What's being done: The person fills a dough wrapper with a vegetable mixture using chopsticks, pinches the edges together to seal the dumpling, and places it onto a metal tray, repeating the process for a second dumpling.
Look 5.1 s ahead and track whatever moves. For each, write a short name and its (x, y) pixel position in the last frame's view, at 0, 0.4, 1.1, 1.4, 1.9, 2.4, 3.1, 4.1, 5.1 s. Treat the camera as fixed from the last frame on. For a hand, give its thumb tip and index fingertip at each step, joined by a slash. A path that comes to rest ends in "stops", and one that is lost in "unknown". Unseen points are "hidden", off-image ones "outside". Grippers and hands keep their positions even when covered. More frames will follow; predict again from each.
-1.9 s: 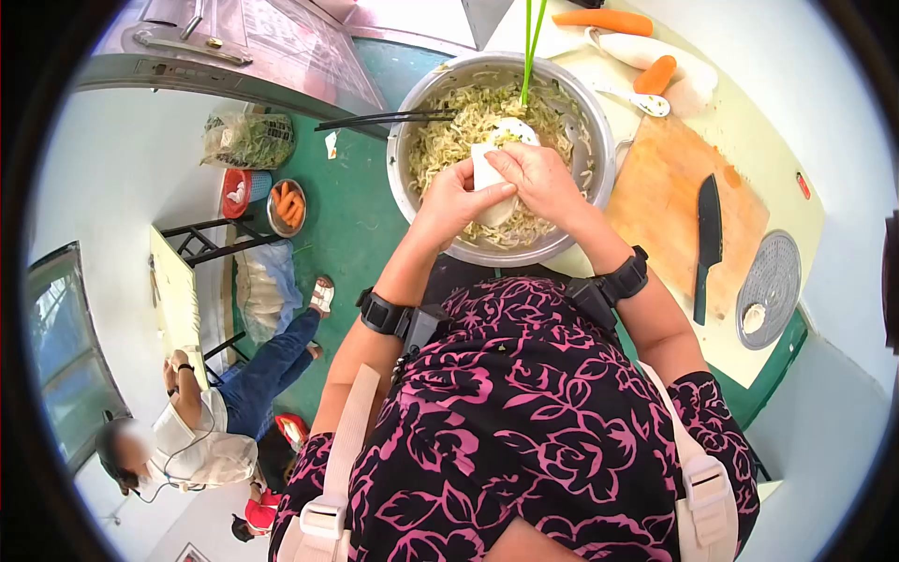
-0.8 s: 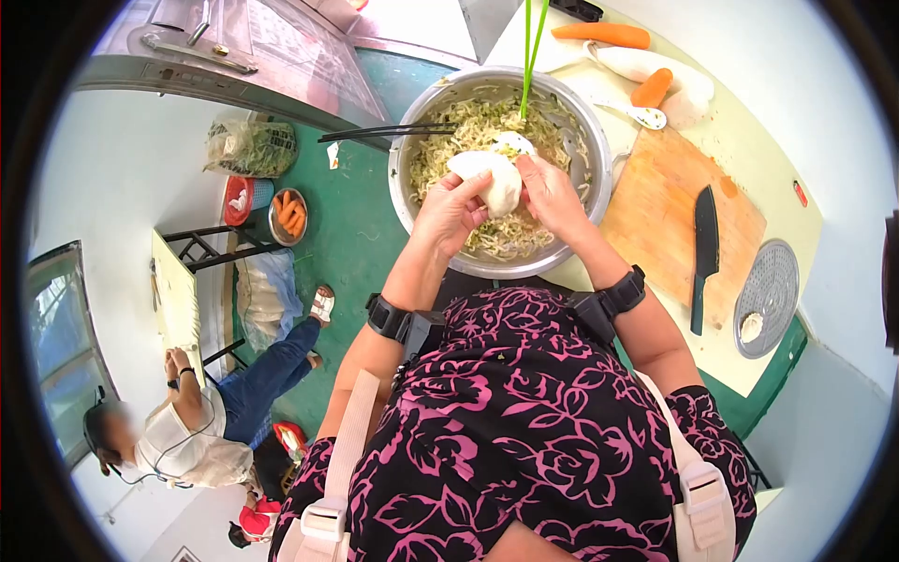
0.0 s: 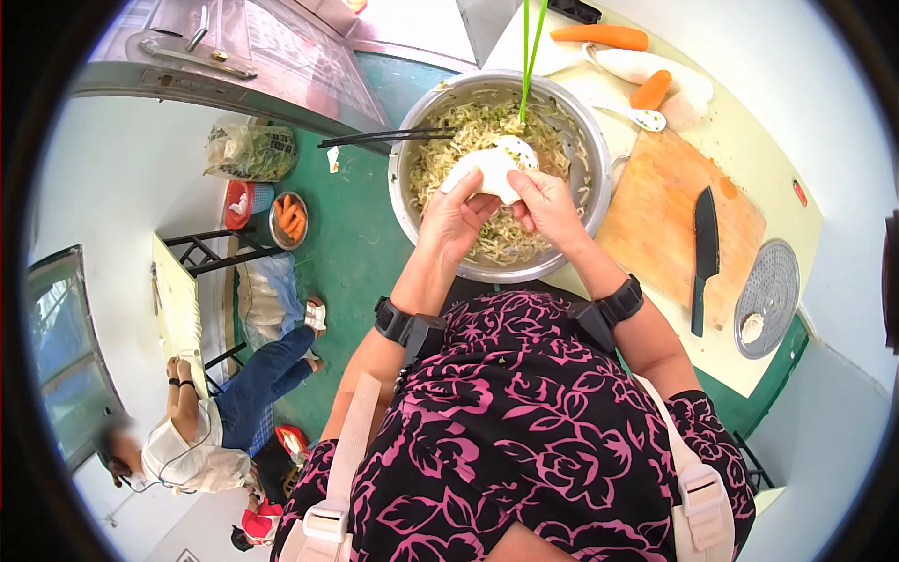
white filled dumpling: (485, 170) (483, 166) (490, 175) (494, 187) (487, 160) (494, 170) (501, 192) (503, 201) (506, 193)
left hand: (476, 172)/(479, 162) (472, 171)/(475, 160) (462, 178)/(469, 171) (486, 183)/(502, 172) (463, 152)/(478, 143) (465, 160)/(470, 151) (486, 166)/(496, 169) (492, 174)/(492, 164) (493, 176)/(498, 167)
right hand: (515, 172)/(507, 200) (504, 182)/(501, 203) (510, 174)/(507, 167) (513, 153)/(503, 156) (519, 169)/(511, 167) (531, 157)/(524, 160) (517, 176)/(517, 170) (514, 183)/(514, 179) (532, 175)/(534, 187)

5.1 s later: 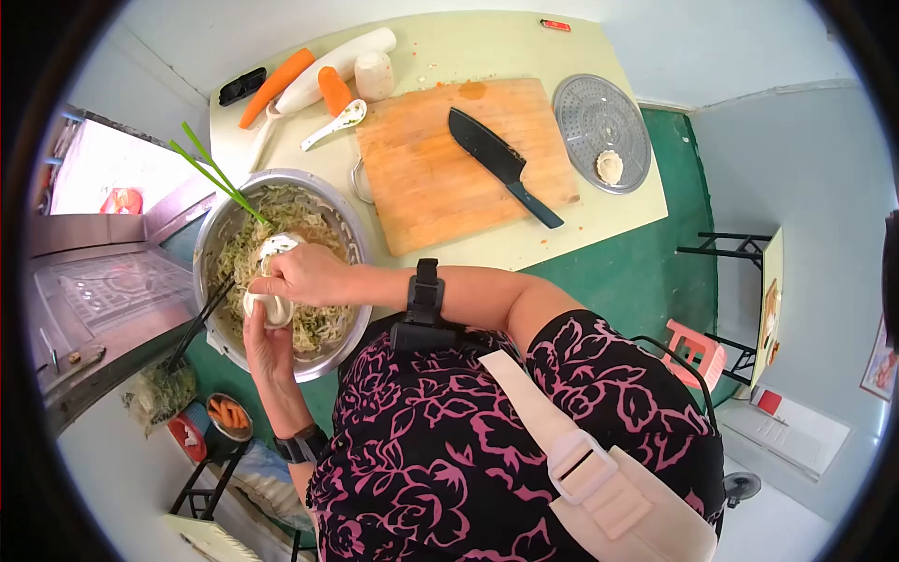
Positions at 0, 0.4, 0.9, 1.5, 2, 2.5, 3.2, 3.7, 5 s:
white filled dumpling: (270, 305) (264, 292) (263, 295) (264, 300) (251, 299) (258, 296) (260, 295) (247, 298) (257, 303)
left hand: (254, 301)/(258, 286) (251, 298)/(255, 280) (253, 304)/(252, 286) (250, 303)/(254, 285) (241, 304)/(238, 285) (248, 303)/(250, 284) (255, 301)/(248, 281) (234, 305)/(233, 287) (246, 304)/(245, 289)
right hand: (261, 284)/(280, 282) (254, 267)/(276, 279) (267, 282)/(286, 288) (267, 280)/(286, 280) (267, 286)/(291, 293) (262, 285)/(285, 281) (269, 279)/(287, 277) (272, 281)/(289, 286) (265, 291)/(284, 289)

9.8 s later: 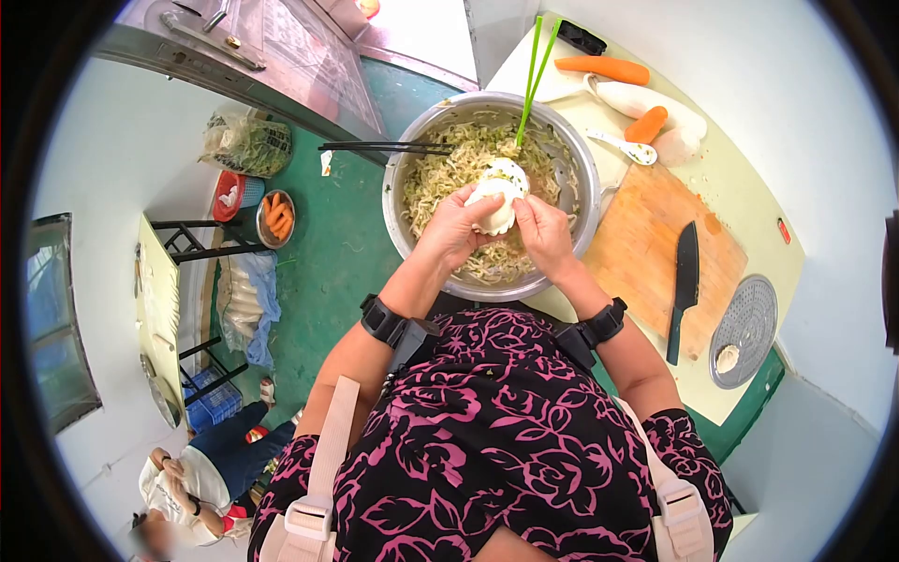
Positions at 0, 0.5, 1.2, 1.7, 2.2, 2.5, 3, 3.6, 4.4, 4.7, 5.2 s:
left hand: (497, 194)/(501, 188) (492, 186)/(498, 177) (498, 193)/(493, 169) (506, 203)/(499, 177) (495, 190)/(485, 165) (503, 200)/(499, 172) (500, 193)/(494, 164) (507, 203)/(509, 177) (505, 208)/(510, 182) (507, 206)/(511, 179) (506, 207)/(515, 186)
right hand: (516, 204)/(526, 219) (536, 199)/(535, 218) (519, 212)/(531, 230) (521, 208)/(531, 224) (533, 206)/(533, 224) (524, 203)/(531, 217) (524, 208)/(526, 222) (522, 210)/(532, 222) (524, 213)/(536, 226) stops

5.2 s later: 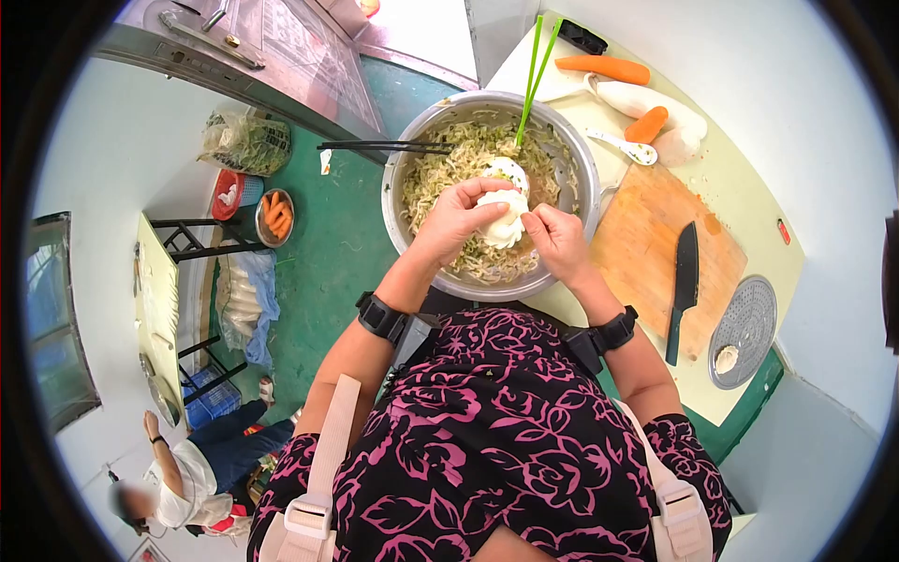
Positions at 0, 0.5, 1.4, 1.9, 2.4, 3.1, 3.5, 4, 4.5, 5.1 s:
white filled dumpling: (503, 218) (502, 211) (511, 221) (654, 254) (734, 348) (729, 334) stops
left hand: (505, 207)/(514, 187) (501, 200)/(507, 179) (505, 210)/(508, 206) (492, 172)/(508, 170) (527, 186)/(537, 184) (513, 185)/(523, 184) (516, 186)/(525, 185) (526, 191)/(534, 191) (521, 193)/(531, 193) unknown
right hand: (525, 217)/(536, 230) (536, 214)/(532, 227) (512, 221)/(513, 203) (659, 258)/(652, 238) (736, 345)/(736, 346) (734, 327)/(732, 334) (730, 331)/(723, 340) (718, 336)/(738, 342) (716, 330)/(734, 336) (716, 326)/(733, 332)

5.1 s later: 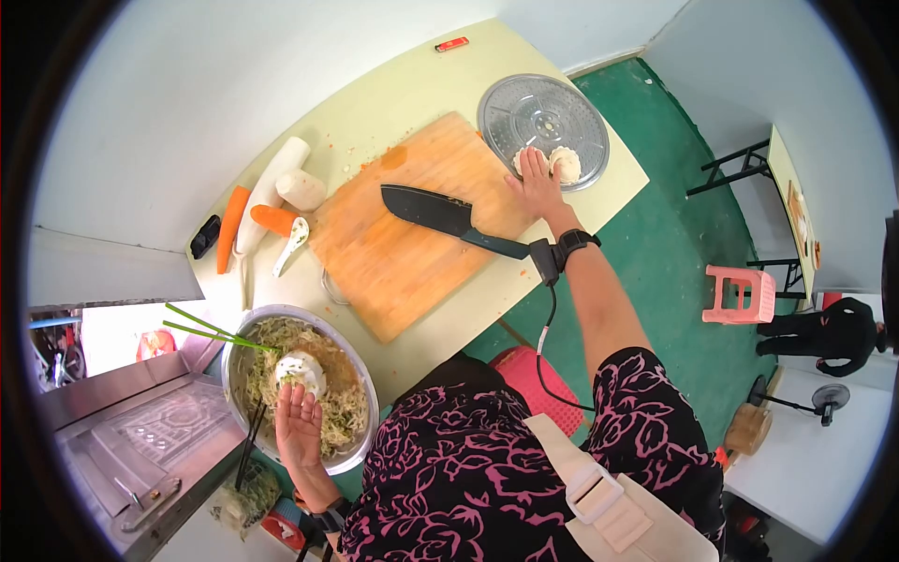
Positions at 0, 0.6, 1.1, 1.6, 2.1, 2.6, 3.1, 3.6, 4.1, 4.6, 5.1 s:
round white dough wrapper: hidden hidden hidden hidden hidden hidden outside outside outside outside (293, 558)
right hand: (508, 179)/(527, 152) (517, 166)/(533, 143) (524, 172)/(539, 148) (484, 208)/(482, 205) (303, 405)/(271, 405) (286, 442)/(273, 437) (318, 547)/(317, 537) (323, 544)/(322, 534) (328, 536)/(325, 527) (306, 560)/(303, 554) outside/(289, 559)

